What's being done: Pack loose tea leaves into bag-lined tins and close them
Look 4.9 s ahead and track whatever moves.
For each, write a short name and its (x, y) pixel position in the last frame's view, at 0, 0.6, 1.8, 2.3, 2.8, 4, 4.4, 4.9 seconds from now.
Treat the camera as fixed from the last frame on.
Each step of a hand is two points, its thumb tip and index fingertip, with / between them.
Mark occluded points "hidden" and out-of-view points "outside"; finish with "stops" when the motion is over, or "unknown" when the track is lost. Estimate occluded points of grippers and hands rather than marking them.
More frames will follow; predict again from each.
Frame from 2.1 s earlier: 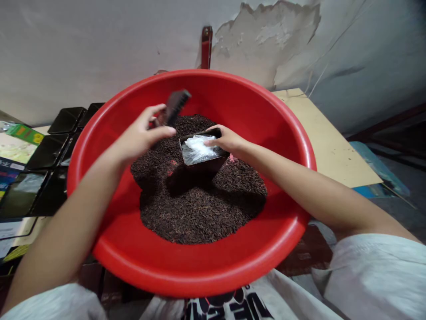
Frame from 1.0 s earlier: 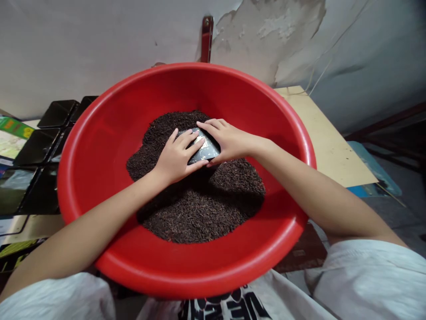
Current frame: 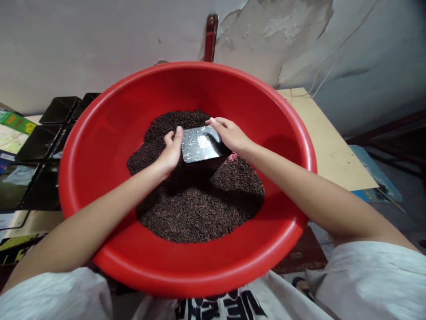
red rectangular tea tin: (205, 164) (206, 163) (207, 164) (209, 168) (262, 141) (312, 146) (306, 130) (302, 125)
black and gold tin lid: (202, 144) (202, 145) (208, 143) (209, 157) (268, 131) (339, 121) (333, 114) (329, 107)
left hand: (178, 127)/(175, 132) (186, 134)/(188, 140) (199, 133)/(201, 129) (190, 138)/(192, 142) (265, 114)/(238, 92) (352, 134)/(339, 113) (328, 139)/(344, 115) (323, 139)/(339, 109)
right hand: (208, 117)/(204, 127) (202, 124)/(210, 134) (203, 132)/(213, 131) (221, 183)/(215, 125) (248, 174)/(306, 99) (310, 134)/(346, 126) unknown

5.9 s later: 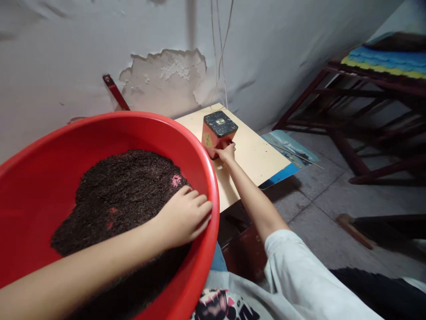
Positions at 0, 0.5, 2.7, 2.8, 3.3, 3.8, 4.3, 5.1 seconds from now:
red rectangular tea tin: (217, 138) (213, 129) (203, 135) stops
black and gold tin lid: (220, 124) (215, 117) (207, 125) stops
red rectangular tea tin: hidden hidden outside (3, 247) (91, 204) (84, 225) (93, 216) (104, 206)
black and gold tin lid: hidden hidden hidden hidden hidden (82, 217) (53, 202) (22, 256)
left hand: (209, 212)/(206, 210) (184, 231)/(186, 230) (11, 317)/outside (67, 250)/(43, 278) (109, 218)/(102, 221) (89, 217)/(98, 195) (27, 219)/(10, 205) (112, 207)/(122, 202)
right hand: (212, 150)/(230, 143) (210, 145)/(226, 138) (80, 182)/(89, 190) (87, 185)/(93, 191) (129, 191)/(124, 197) unknown

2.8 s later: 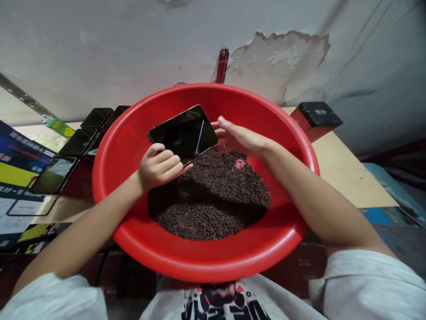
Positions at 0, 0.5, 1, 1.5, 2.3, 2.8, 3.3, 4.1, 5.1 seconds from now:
red rectangular tea tin: (183, 136) (200, 142) (201, 152) (200, 151) (198, 150) (199, 150) (205, 142) (204, 151) (204, 151)
black and gold tin lid: hidden hidden (196, 147) (158, 134) (164, 153) stops
translucent plastic liner bag: hidden hidden hidden hidden hidden (211, 163) (203, 153) (205, 139) (208, 147)
left hand: (189, 164)/(169, 174) (200, 160)/(191, 162) (192, 152)/(200, 139) (145, 138)/(139, 124) (196, 156)/(201, 156) (220, 184)/(217, 172) (197, 155)/(194, 154) (181, 134)/(183, 146) (188, 141)/(193, 144)
right hand: (214, 123)/(204, 133) (214, 149)/(207, 152) unknown

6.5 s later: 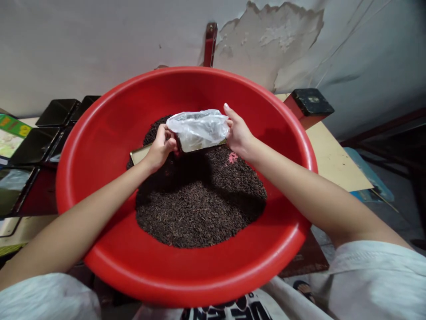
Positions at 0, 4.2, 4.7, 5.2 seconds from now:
red rectangular tea tin: (200, 145) (210, 162) (213, 163) (202, 161)
translucent plastic liner bag: (198, 130) (229, 172) (228, 168) (213, 151)
left hand: (176, 140)/(177, 129) (204, 189)/(209, 156) (203, 185)/(206, 146) (197, 178)/(195, 138)

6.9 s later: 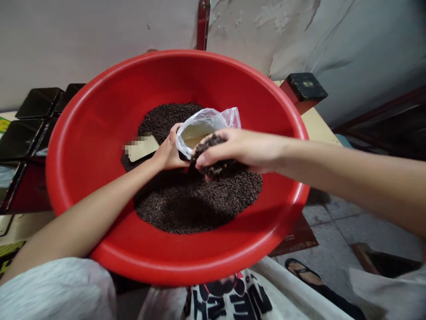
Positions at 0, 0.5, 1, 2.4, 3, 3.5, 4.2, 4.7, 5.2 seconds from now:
translucent plastic liner bag: hidden (201, 142) hidden (205, 129) (210, 143) (206, 139) (209, 136) stops
handful of dark tea leaves: (212, 153) (199, 129) hidden hidden hidden hidden hidden hidden hidden
handful of dark tea leaves: hidden hidden hidden (200, 182) (213, 107) (203, 138) hidden hidden hidden
right hand: (194, 164)/(197, 161) (198, 140)/(191, 127) (196, 182)/(199, 182) (197, 197)/(197, 189) (202, 130)/(200, 119) (200, 144)/(195, 138) (178, 204)/(180, 180) (176, 215)/(175, 188) (197, 198)/(195, 194)

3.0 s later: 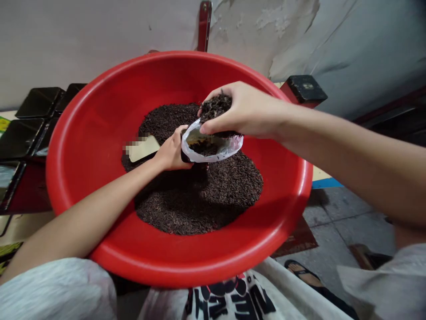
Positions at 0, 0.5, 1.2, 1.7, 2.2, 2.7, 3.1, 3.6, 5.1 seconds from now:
handful of dark tea leaves: (216, 108) (204, 139) hidden hidden hidden hidden hidden hidden hidden
handful of dark tea leaves: hidden hidden hidden hidden (204, 183) (213, 108) (204, 136) hidden hidden
left hand: (191, 165)/(191, 128) (191, 167)/(191, 127) (191, 166)/(191, 126) (190, 164)/(191, 126) (190, 164)/(190, 126) (190, 165)/(190, 127) (191, 164)/(188, 125) (191, 135)/(197, 125) unknown
right hand: (204, 131)/(202, 120) (202, 145)/(197, 139) (179, 205)/(181, 181) (176, 216)/(176, 189) (199, 199)/(196, 195) (204, 125)/(200, 119) (202, 149)/(198, 135) (207, 161)/(185, 136) unknown

